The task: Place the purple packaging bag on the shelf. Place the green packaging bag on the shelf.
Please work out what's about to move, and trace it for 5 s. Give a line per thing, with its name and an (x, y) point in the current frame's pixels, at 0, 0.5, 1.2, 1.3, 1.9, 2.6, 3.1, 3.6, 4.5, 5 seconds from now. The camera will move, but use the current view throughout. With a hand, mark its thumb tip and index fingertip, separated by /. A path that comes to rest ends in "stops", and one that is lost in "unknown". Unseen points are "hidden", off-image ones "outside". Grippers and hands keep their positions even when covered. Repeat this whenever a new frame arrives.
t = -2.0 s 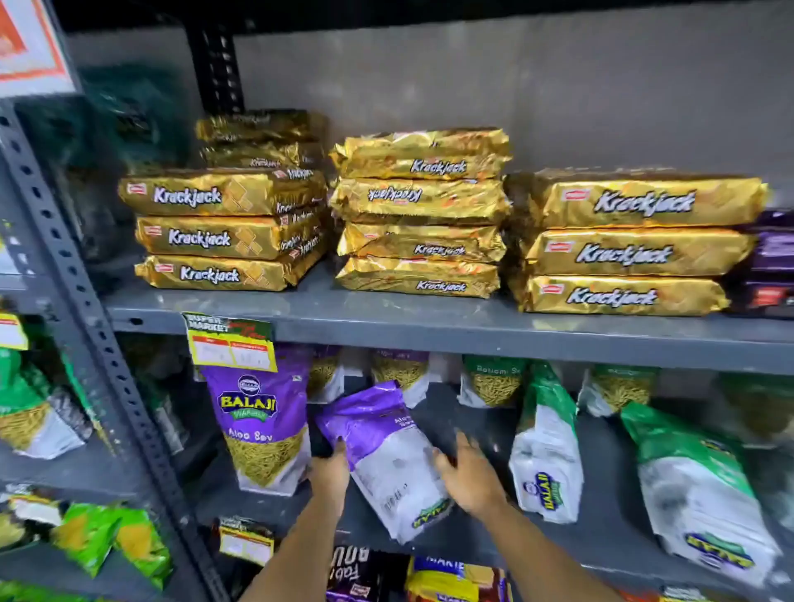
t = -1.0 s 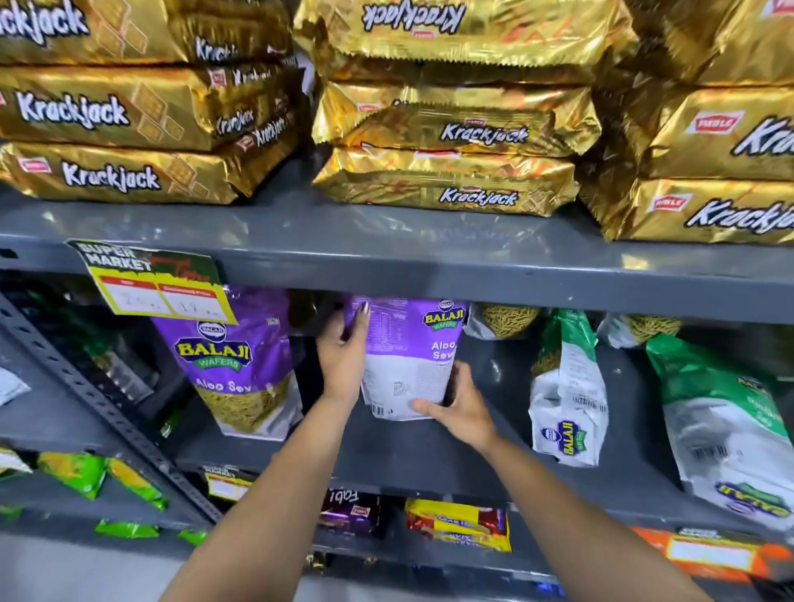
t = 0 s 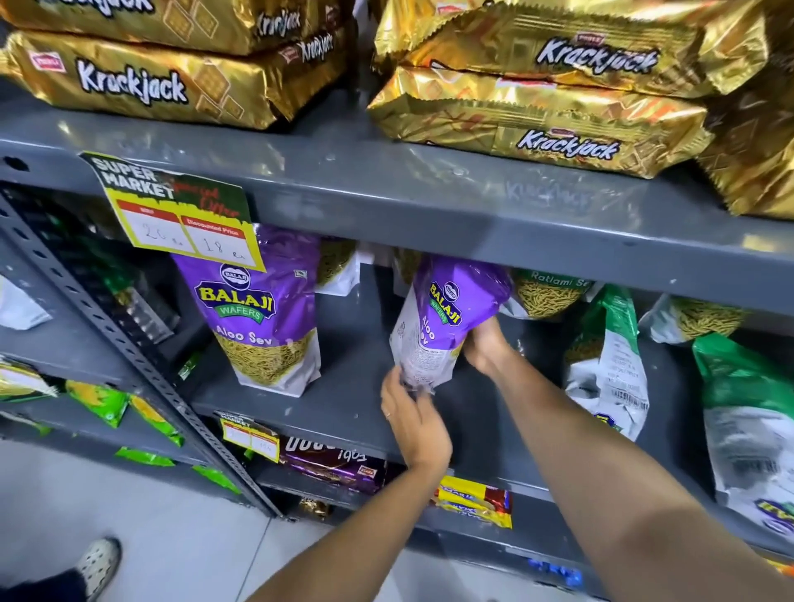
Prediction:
purple Balaji Aloo Sev bag: (442, 320) (422, 306) (414, 320) (412, 323) (416, 333) stops
green Balaji Ratlami Sev bag: (605, 362) (605, 362) (605, 362) (605, 362) (605, 362) (626, 369) (566, 356) (569, 352) (573, 367) (574, 355)
left hand: (420, 388)/(400, 363) (436, 387)/(386, 319) (402, 405)/(398, 347) (401, 407)/(396, 348) (544, 414)/(544, 381) (615, 392)/(597, 366) (556, 437)/(536, 380) (566, 421)/(530, 364) (524, 396)/(519, 380) (550, 375)/(541, 365)
right hand: (464, 297)/(442, 297) (443, 351)/(443, 349) (482, 290)/(481, 286) (480, 292)/(479, 286) (656, 375)/(641, 393) (651, 369)/(663, 365) (693, 358)/(691, 335) (724, 291)/(730, 273) (638, 349)/(627, 349) (614, 358)/(590, 351)

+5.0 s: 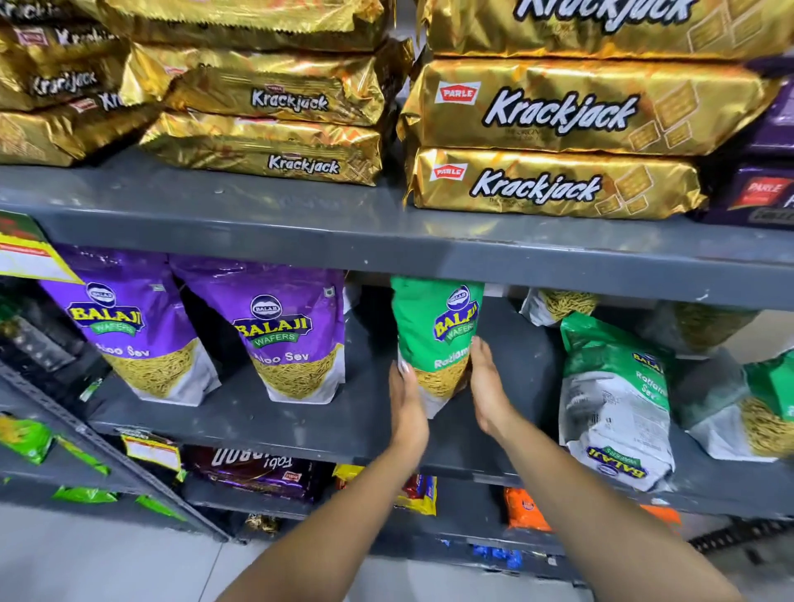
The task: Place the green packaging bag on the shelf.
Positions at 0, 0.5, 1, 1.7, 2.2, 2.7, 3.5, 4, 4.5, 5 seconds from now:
green Balaji Ratlami Sev bag: (615, 400) (615, 400) (615, 400) (612, 400) (586, 355) (585, 354) (582, 361) (589, 352) (609, 358) (634, 361)
left hand: (406, 358)/(412, 352) (378, 348)/(395, 349) (395, 420)/(395, 400) (620, 449)/(591, 418) (578, 413)/(556, 370) (593, 407)/(552, 391) (614, 473)/(568, 401) (605, 436)/(550, 365) (622, 437)/(572, 371) (490, 429)/(398, 398)
right hand: (472, 339)/(457, 336) (453, 382)/(459, 364) (549, 369)/(551, 348) (637, 440)/(641, 411) (608, 414)/(644, 369) (691, 361)/(628, 358) (639, 357)/(600, 367) (704, 335)/(696, 320) (747, 304)/(765, 320) (627, 366)/(646, 348)

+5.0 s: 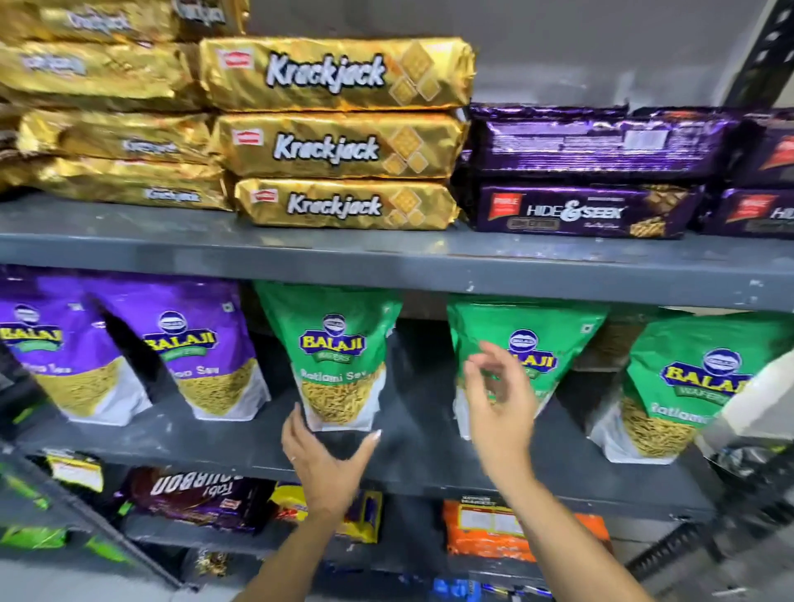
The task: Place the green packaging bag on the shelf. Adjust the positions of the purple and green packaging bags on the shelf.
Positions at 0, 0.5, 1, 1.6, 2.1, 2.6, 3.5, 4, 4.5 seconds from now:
purple Balaji Aloo Sev bag: (192, 348) (192, 348) (192, 348) (195, 344) (210, 347) stops
green Balaji Ratlami Sev bag: (334, 354) (344, 355) (356, 357) (354, 355) (354, 355) (354, 355) (354, 355) (354, 355) (343, 359)
left hand: (379, 433)/(299, 408) (357, 429)/(314, 376) (365, 428)/(323, 373) (221, 419)/(172, 369) (219, 410)/(195, 363) (88, 420)/(18, 385) (98, 416)/(45, 397) (321, 400)/(303, 374) (325, 401)/(332, 386)
right hand: (472, 362)/(478, 343) (401, 323)/(407, 331) (415, 324)/(416, 333) (213, 399)/(276, 354) (211, 395)/(239, 377) (122, 424)/(153, 391) (140, 429)/(158, 414) (350, 429)/(405, 394) (346, 432)/(381, 395)

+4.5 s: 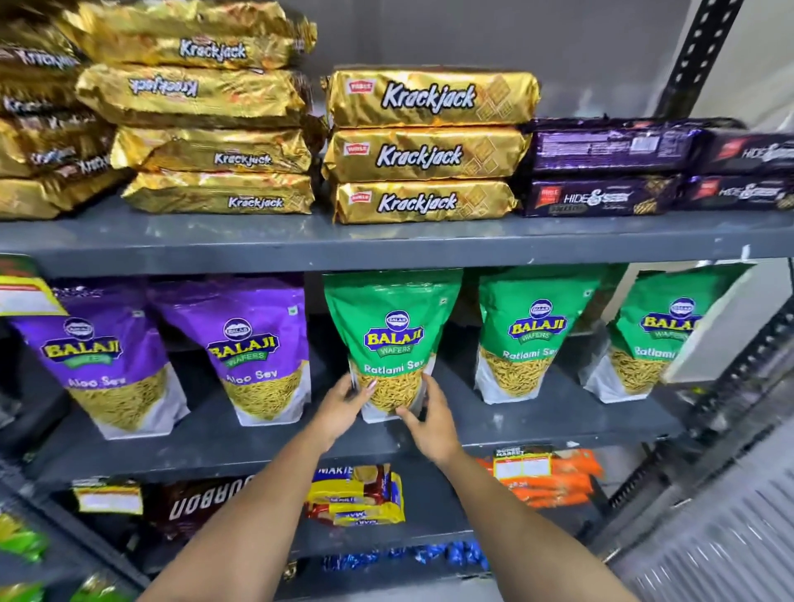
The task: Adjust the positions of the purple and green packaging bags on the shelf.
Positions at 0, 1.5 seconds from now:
left hand: (375, 385)/(374, 373) (619, 378)/(595, 353)
right hand: (397, 410)/(420, 374) (616, 384)/(682, 375)

